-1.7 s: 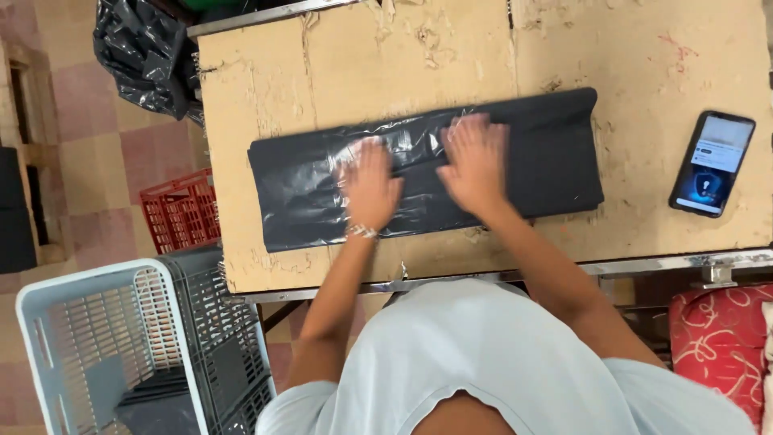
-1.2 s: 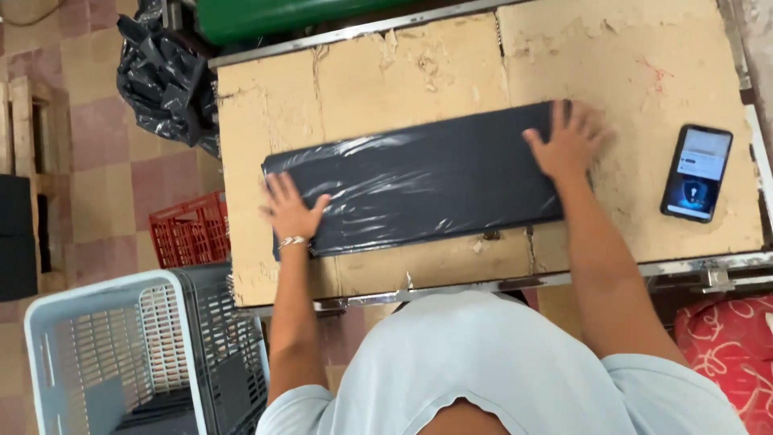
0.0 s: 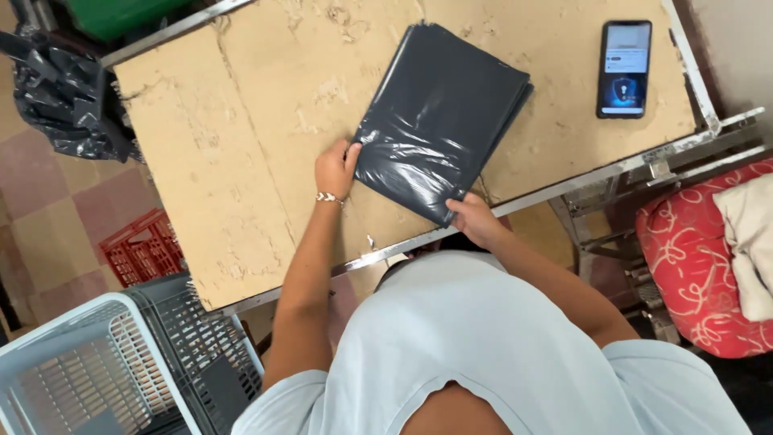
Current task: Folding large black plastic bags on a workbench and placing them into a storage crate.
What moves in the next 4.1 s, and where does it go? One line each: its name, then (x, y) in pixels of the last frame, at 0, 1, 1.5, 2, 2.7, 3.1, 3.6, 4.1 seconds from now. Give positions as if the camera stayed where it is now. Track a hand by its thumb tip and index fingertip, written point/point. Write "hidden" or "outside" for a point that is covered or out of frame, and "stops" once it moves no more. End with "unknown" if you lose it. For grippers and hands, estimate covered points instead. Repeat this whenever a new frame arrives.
black plastic bag stack: (441, 121) (415, 138) outside outside outside outside outside outside
left hand: (360, 145)/(349, 158) (388, 113)/(371, 83) outside outside outside outside outside (272, 262)/(259, 243)
right hand: (443, 196)/(438, 192) (464, 185)/(467, 163) (190, 320)/(171, 307) outside outside outside (179, 366)/(173, 364) (405, 173)/(405, 167)

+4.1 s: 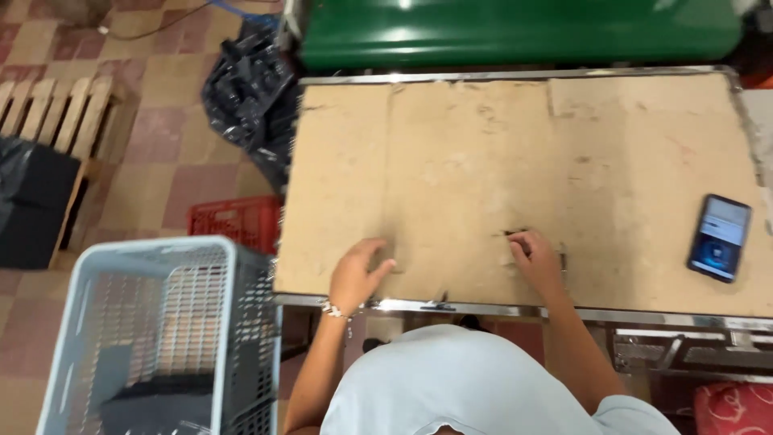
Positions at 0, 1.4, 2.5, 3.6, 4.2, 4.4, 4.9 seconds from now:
left hand: (392, 260)/(385, 242) (458, 173)/(475, 209) (425, 197)/(419, 214) (430, 199)/(420, 216) (433, 133)/(430, 143) (435, 99)/(436, 108) (427, 61)/(441, 74)
right hand: (513, 241)/(511, 237) (583, 193)/(594, 181) (583, 194)/(596, 181) (570, 189)/(585, 174) (560, 183)/(580, 170) stops

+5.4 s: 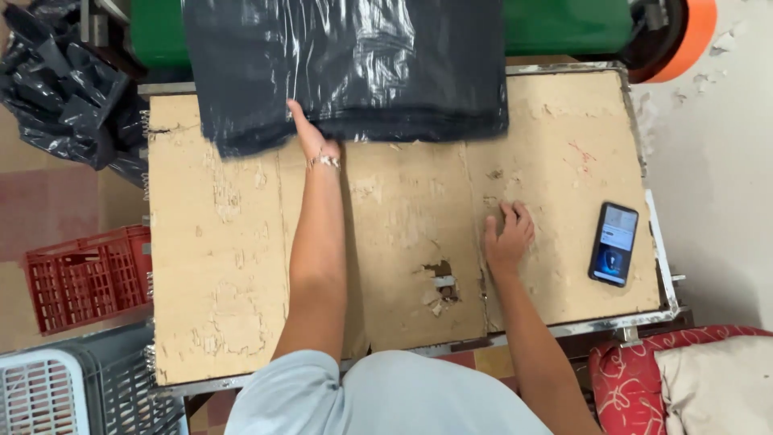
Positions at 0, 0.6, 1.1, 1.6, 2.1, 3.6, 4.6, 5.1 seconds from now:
black plastic bag stack: (350, 60) (386, 289) (448, 402) (415, 238) (393, 196) (405, 231) (400, 182) (397, 171)
left hand: (288, 96)/(308, 106) (309, 375)/(303, 354) (214, 428)/(194, 414) (268, 181)/(217, 135) (249, 291)/(243, 287) (394, 336)/(386, 302) (321, 147)/(293, 123) (302, 112)/(316, 111)
right hand: (490, 214)/(504, 204) (511, 278)/(510, 263) outside/(631, 395) (605, 184)/(590, 174) (549, 244)/(558, 246) (387, 345)/(386, 303) (482, 107)/(507, 83) (508, 67)/(528, 44)

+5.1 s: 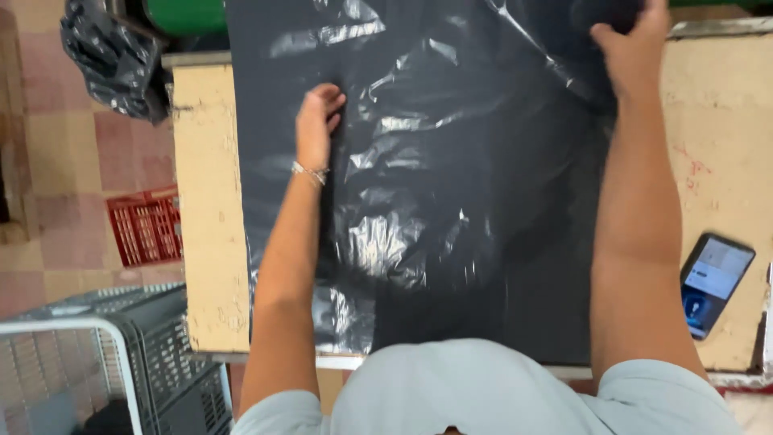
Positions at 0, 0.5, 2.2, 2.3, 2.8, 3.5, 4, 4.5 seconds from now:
black plastic bag stack: (423, 163) (422, 235) (422, 266) (422, 284) (431, 287) (439, 274) (437, 263) (434, 267)
left hand: (312, 93)/(333, 87) (202, 132)/(255, 132) (197, 236)/(198, 245) (213, 278)/(218, 285) (263, 329)/(267, 326) (314, 292)/(279, 265) (384, 252)/(360, 209) (337, 326)/(335, 305)
right hand: (596, 26)/outside (603, 175)/(593, 188) unknown

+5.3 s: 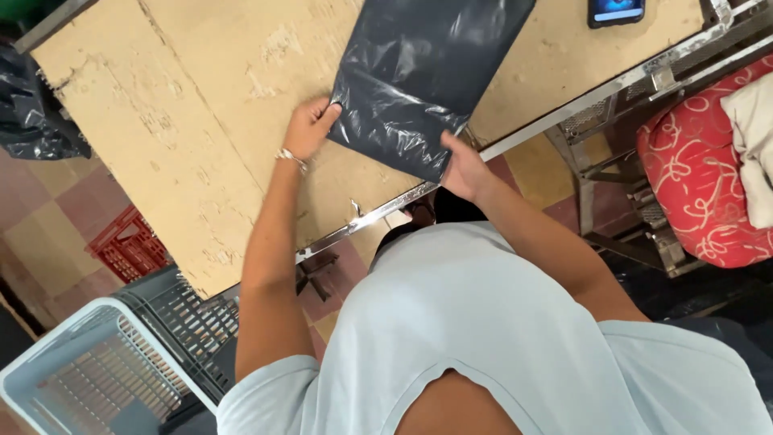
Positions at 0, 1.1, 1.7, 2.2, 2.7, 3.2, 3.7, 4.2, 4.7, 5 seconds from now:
black plastic bag stack: (423, 73) (337, 110) outside outside outside outside outside outside stops
left hand: (340, 108)/(333, 123) (263, 262)/(252, 240) unknown
right hand: (442, 137)/(424, 140) (391, 162)/(380, 137) outside outside outside outside outside (380, 114)/(379, 95) (444, 90)/(451, 58) (436, 96)/(449, 55)

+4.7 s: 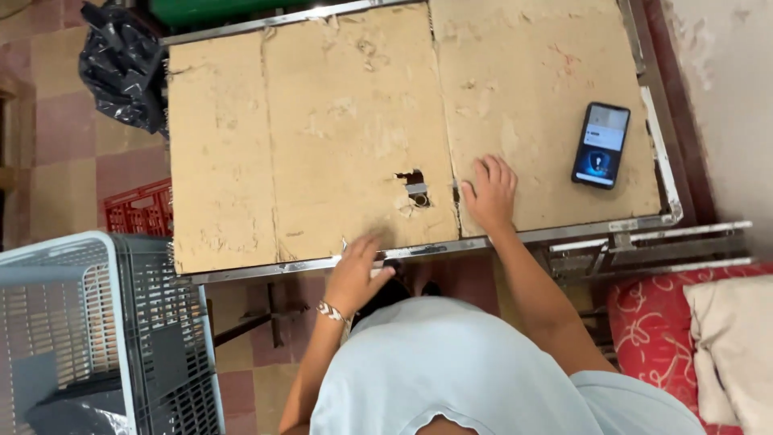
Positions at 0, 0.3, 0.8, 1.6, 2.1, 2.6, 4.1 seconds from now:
left hand: (393, 271)/(382, 239) (338, 210)/(319, 187) (323, 199)/(302, 184) (313, 174)/(305, 176) (311, 174)/(304, 175) (315, 175)/(311, 174) (298, 8)/(308, 25)
right hand: (463, 182)/(475, 162) (456, 183)/(474, 159) (446, 178)/(472, 158) (437, 135)/(456, 111) (439, 134)/(456, 112) (457, 147)/(468, 130) (460, 165)/(456, 166)

